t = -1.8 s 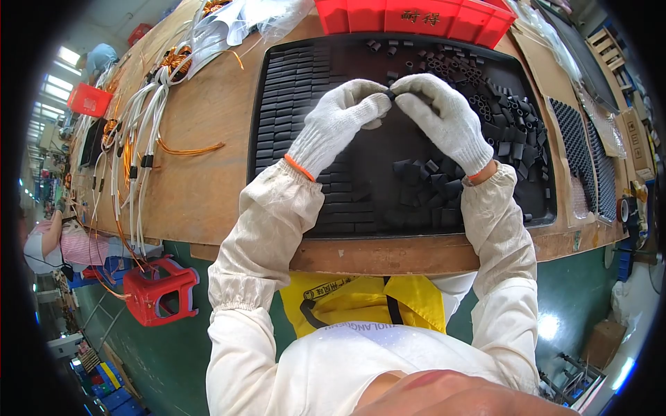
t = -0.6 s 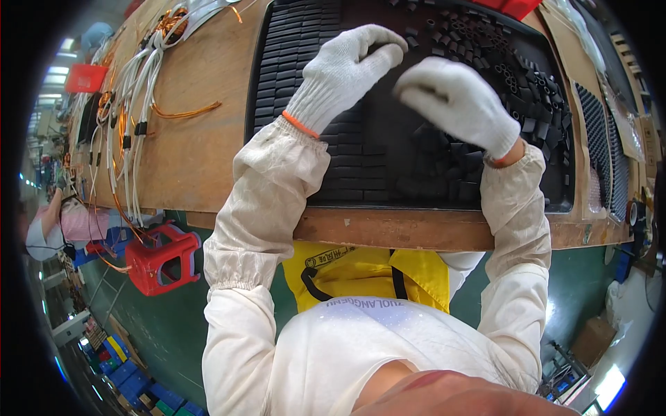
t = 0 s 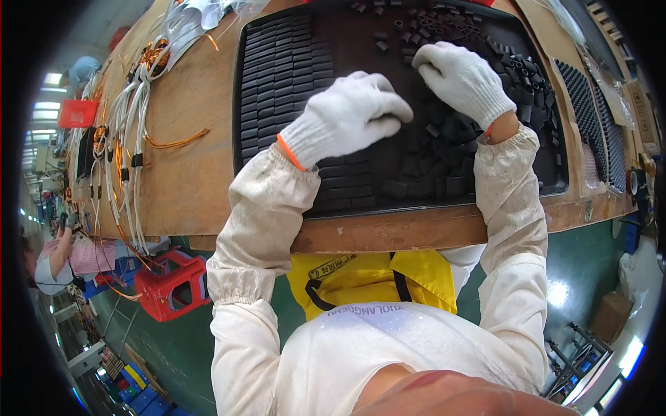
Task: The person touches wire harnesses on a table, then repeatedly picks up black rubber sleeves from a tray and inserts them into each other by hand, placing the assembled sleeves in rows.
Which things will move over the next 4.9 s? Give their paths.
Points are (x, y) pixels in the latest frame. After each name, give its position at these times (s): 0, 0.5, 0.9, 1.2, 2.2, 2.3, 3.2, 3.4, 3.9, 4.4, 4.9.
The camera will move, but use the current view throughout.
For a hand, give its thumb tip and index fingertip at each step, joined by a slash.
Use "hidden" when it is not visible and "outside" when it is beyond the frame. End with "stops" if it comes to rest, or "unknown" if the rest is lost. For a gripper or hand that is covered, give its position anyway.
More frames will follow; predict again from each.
black rubber sleeve: hidden (400, 109) (385, 64) (389, 65) (380, 54) (378, 54) (381, 58) (380, 64) (370, 95) (360, 125) hidden
short black rubber tube: hidden hidden hidden hidden (399, 44) (401, 41) (388, 53) hidden hidden hidden hidden
left hand: (395, 126)/(405, 112) (395, 117)/(394, 100) (387, 75)/(395, 77) (391, 79)/(391, 80) (380, 68)/(377, 58) (376, 66)/(373, 57) (380, 72)/(376, 61) (381, 73)/(373, 62) (361, 48)/(349, 40) (363, 47)/(352, 37) (371, 55)/(356, 41)
right hand: (415, 66)/(419, 57) (417, 66)/(423, 55) (416, 69)/(416, 58) (411, 63)/(414, 49) (398, 54)/(398, 34) (399, 52)/(402, 31) (395, 53)/(391, 44) (391, 67)/(381, 54) (373, 105)/(367, 100) (372, 125)/(367, 113) (370, 146)/(359, 137)

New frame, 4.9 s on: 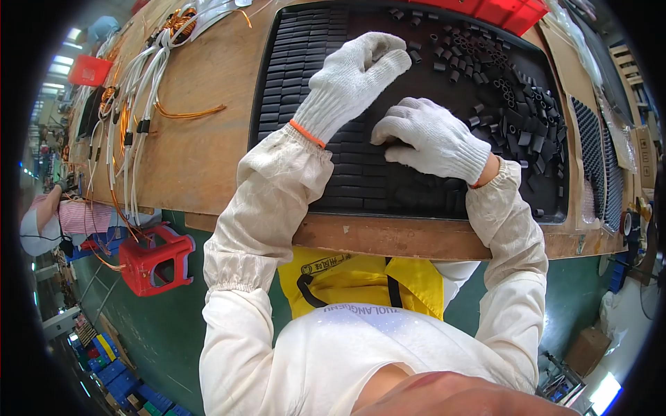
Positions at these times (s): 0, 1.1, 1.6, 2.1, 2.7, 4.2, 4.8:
black rubber sleeve: hidden hidden hidden hidden hidden (414, 82) (393, 69)
short black rubber tube: hidden hidden hidden hidden hidden (450, 75) (414, 59)
left hand: (411, 63)/(396, 46) (404, 109)/(404, 91) (405, 121)/(400, 103) (400, 72)/(396, 68) (428, 133)/(438, 132) (405, 86)/(415, 66) (384, 71)/(388, 50)
right hand: (391, 151)/(382, 140) (447, 78)/(450, 65) (446, 80)/(446, 65) (450, 73)/(456, 68) (369, 228)/(371, 209) (450, 89)/(454, 67) (422, 67)/(417, 51)

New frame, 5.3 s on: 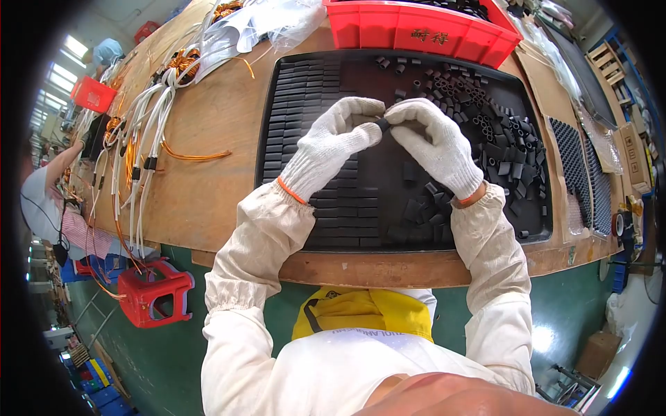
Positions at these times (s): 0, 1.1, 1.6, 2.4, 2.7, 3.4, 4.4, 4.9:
black rubber sleeve: hidden hidden (403, 125) (377, 122) (379, 122) (383, 132) hidden hidden
left hand: (376, 130)/(379, 111) (300, 79)/(354, 77) (369, 115)/(381, 111) (371, 126)/(380, 120) (375, 129)/(385, 118) (378, 142)/(379, 128) (360, 159)/(370, 153) (358, 162)/(377, 166)
right hand: (394, 131)/(392, 118) (406, 173)/(410, 154) (392, 144)/(400, 114) (434, 113)/(438, 103) (429, 125)/(433, 115) (403, 128)/(394, 119) (410, 122)/(403, 116) (429, 108)/(421, 99)

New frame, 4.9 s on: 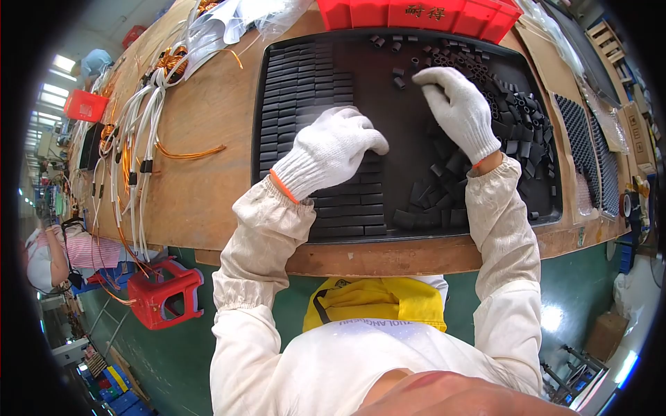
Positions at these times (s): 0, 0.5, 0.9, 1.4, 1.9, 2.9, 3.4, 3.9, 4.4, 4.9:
black rubber sleeve: hidden hidden hidden hidden (400, 109) (398, 113) (385, 104) (382, 101) (379, 104) (374, 103)
left hand: (358, 146)/(378, 150) (366, 158)/(385, 169) (362, 127)/(382, 122) (377, 115)/(388, 102) (396, 123)/(390, 109) (384, 112)/(380, 104) (377, 107)/(375, 98) (382, 115)/(385, 84) (382, 117)/(376, 95) (373, 113)/(370, 96)
right hand: (429, 85)/(420, 77) (444, 86)/(444, 79) (445, 90)/(449, 84) (423, 116)/(425, 106) (404, 96)/(396, 90) (398, 109)/(391, 99) (392, 109)/(385, 98) (396, 105)/(393, 88) (420, 82)/(417, 70) (402, 110)/(398, 87)

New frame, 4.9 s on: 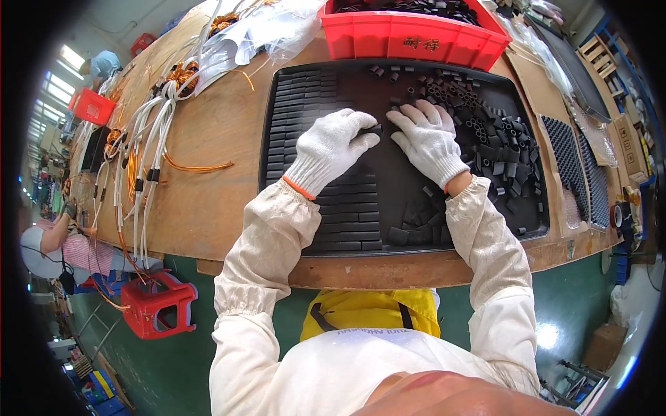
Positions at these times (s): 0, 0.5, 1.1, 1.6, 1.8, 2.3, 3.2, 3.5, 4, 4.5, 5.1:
black rubber sleeve: hidden hidden hidden hidden hidden hidden hidden (387, 139) (389, 134) (386, 131) (379, 121)
left hand: (371, 139)/(369, 123) (366, 135)/(366, 122) (376, 140)/(373, 125) (372, 137)/(371, 123) (375, 138)/(373, 123) (364, 160)/(366, 149) (358, 140)/(378, 133) (377, 143)/(384, 126) (384, 139)/(391, 142) (382, 137)/(390, 132) (372, 128)/(380, 117)
right hand: (398, 136)/(394, 115) (391, 130)/(394, 118) (392, 132)/(395, 122) (395, 132)/(394, 123) (398, 131)/(393, 124) (398, 128)/(394, 117) (404, 153)/(408, 134) (397, 148)/(393, 134) (393, 138)/(389, 125) (422, 106)/(424, 95) (423, 122)/(426, 107)

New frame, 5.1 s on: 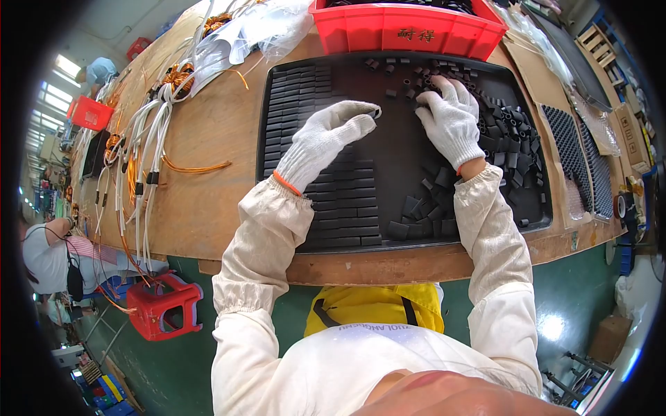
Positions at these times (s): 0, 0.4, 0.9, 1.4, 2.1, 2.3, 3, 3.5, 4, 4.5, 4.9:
black rubber sleeve: (374, 114) (374, 118) (371, 121) (374, 128) (364, 133) hidden hidden hidden hidden hidden hidden
short black rubber tube: hidden (411, 106) (384, 120) (384, 124) hidden hidden hidden hidden hidden hidden hidden
black rubber sleeve: hidden hidden hidden hidden hidden hidden hidden (427, 181) (404, 154) (385, 125) hidden
left hand: (367, 121)/(375, 111) (368, 127)/(371, 115) (366, 130)/(365, 116) (370, 138)/(370, 123) (364, 146)/(361, 132) (357, 153)/(358, 141) (357, 151)/(373, 153) (418, 185)/(428, 171) (401, 160)/(404, 147) (380, 125)/(378, 121) (392, 162)/(402, 135)
right hand: (420, 114)/(423, 99) (409, 117)/(412, 102) (394, 127)/(386, 111) (390, 130)/(388, 116) (394, 127)/(389, 122) (399, 120)/(395, 113) (404, 116)/(400, 108) (415, 107)/(414, 101) (412, 110)/(409, 106) (394, 128)/(385, 109) (403, 110)/(405, 97)

